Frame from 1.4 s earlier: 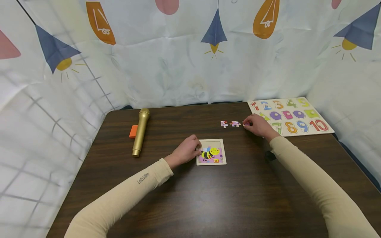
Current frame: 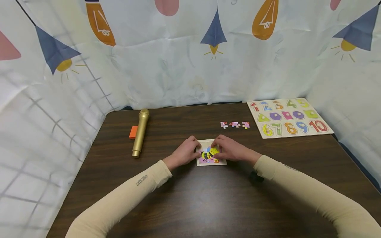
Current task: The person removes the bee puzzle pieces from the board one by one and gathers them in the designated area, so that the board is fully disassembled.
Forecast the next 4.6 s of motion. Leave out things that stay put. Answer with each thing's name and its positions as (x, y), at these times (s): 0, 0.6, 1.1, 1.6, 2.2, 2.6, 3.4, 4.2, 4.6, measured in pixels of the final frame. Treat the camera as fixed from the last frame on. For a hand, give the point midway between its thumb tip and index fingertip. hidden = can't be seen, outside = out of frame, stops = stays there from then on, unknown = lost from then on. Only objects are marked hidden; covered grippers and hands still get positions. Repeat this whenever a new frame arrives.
right hand: (208, 154) (209, 151) (202, 152) stops

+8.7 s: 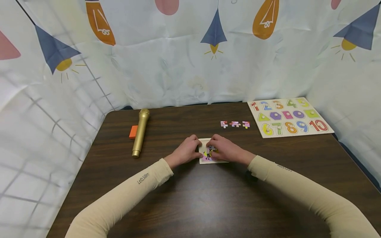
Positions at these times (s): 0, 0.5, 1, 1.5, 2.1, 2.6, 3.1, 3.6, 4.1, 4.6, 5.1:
pink puzzle piece with pale blue wing: (210, 149) (210, 149) (213, 147) (224, 133) stops
right hand: (203, 151) (202, 152) (206, 147) (217, 136) (218, 133) (214, 137) (207, 150) (206, 152) stops

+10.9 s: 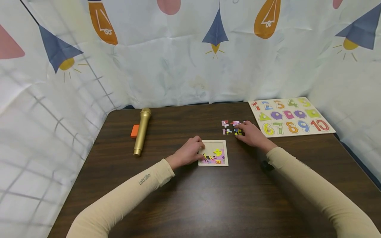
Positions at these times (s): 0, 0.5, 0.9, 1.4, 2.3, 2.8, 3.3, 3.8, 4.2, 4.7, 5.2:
right hand: (231, 133) (231, 133) (229, 133) (214, 155) stops

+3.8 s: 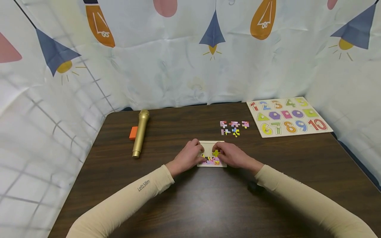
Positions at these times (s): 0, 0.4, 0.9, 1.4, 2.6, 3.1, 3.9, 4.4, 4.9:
puzzle piece with yellow bee face: (217, 153) (217, 152) (217, 152) (217, 153) (217, 153) (217, 154) (244, 133) stops
right hand: (210, 155) (210, 154) (210, 155) (210, 154) (212, 156) (212, 156) (241, 135) (243, 133) (230, 138)

